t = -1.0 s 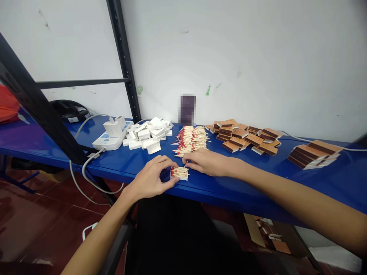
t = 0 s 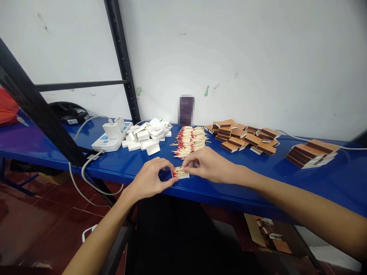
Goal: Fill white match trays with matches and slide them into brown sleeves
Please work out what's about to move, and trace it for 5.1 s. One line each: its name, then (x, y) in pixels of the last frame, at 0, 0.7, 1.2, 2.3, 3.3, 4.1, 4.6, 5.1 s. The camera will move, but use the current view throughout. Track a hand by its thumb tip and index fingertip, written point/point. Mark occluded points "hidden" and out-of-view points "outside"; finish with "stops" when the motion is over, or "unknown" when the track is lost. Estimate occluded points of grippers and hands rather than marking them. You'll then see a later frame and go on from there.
brown matchbox sleeve: (229, 147) (229, 147) (229, 147) (230, 153) (205, 176) (198, 176) (197, 176) (185, 176)
left hand: (178, 179)/(174, 174) (179, 179)/(179, 172) (179, 178)/(182, 172) (178, 178)/(181, 165) (179, 180)/(185, 173) (177, 182)/(184, 169) (177, 183)/(185, 179) (177, 181)/(183, 165)
right hand: (185, 169)/(183, 172) (190, 167)/(188, 165) (187, 170)/(185, 172) (233, 156)/(237, 159) (210, 184)/(202, 174) (200, 183)/(193, 171) (200, 183)/(195, 174) (188, 185)/(182, 176)

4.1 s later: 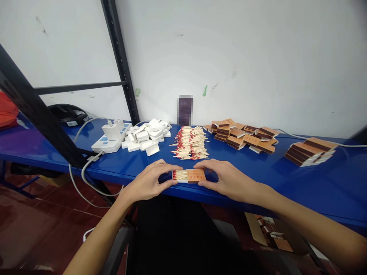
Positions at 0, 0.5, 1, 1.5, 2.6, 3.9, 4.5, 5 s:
brown matchbox sleeve: (197, 176) (196, 176) (184, 176) (184, 177) (313, 144) (316, 142) stops
white match tray: (153, 150) (153, 150) (153, 150) (153, 150) (153, 150) (153, 148) (161, 156) (188, 167)
brown matchbox sleeve: hidden hidden hidden hidden hidden (235, 141) (236, 152) (239, 154)
left hand: (176, 182)/(183, 169) (177, 183)/(185, 179) (177, 181)/(183, 165) (177, 184)/(181, 167) (145, 151)/(141, 148) (153, 153)/(151, 147) (160, 160)/(160, 162) (187, 166)/(188, 167)
right hand: (199, 183)/(193, 171) (199, 183)/(195, 173) (187, 185)/(182, 176) (188, 186)/(179, 177) (305, 144)/(305, 138) (233, 135)/(232, 135) (239, 156)/(231, 152) (207, 158)/(203, 159)

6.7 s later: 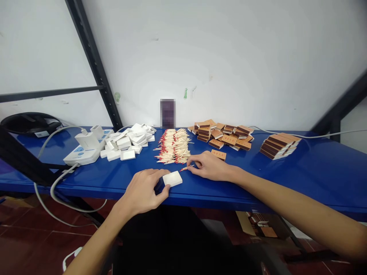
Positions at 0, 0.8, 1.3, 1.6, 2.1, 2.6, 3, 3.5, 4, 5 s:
left hand: (167, 185)/(171, 175) (168, 186)/(171, 176) (169, 185)/(172, 175) (177, 189)/(176, 169) (181, 187)/(181, 167) (181, 184)/(180, 164) (180, 183)/(179, 170) (178, 182)/(177, 174) (174, 185)/(170, 175) (168, 189)/(169, 181)

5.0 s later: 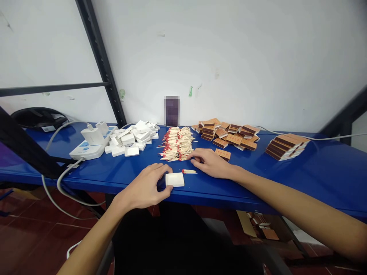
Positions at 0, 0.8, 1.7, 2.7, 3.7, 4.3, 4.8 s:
right hand: (193, 161)/(189, 162) (189, 166)/(193, 171) (192, 162)/(189, 163) (189, 163)/(190, 166) (193, 159)/(186, 160) (192, 160)/(188, 162) (191, 162)/(190, 167)

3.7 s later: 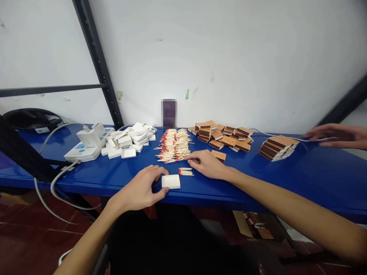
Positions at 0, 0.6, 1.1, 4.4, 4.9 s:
left hand: (168, 188)/(169, 180) (168, 187)/(168, 179) (167, 187)/(169, 178) (177, 252)/(174, 257) (170, 187)/(168, 178)
right hand: (189, 161)/(183, 161) (189, 162)/(185, 164) (188, 164)/(187, 169) (190, 175)/(187, 178) (190, 178)/(188, 180)

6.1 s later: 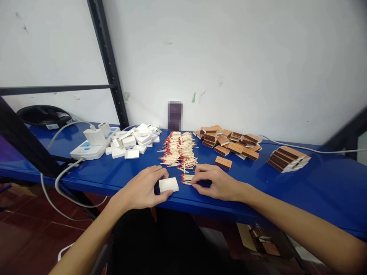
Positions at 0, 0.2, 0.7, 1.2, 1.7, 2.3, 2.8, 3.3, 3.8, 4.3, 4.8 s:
right hand: (195, 185)/(191, 187) (194, 182)/(188, 183) (194, 183)/(185, 183) (193, 182)/(186, 182) (193, 183)/(187, 184) (192, 181)/(186, 182) (192, 179)/(186, 180) (192, 176)/(186, 176) (191, 179)/(188, 176) (192, 184)/(192, 181) (191, 184)/(195, 180)

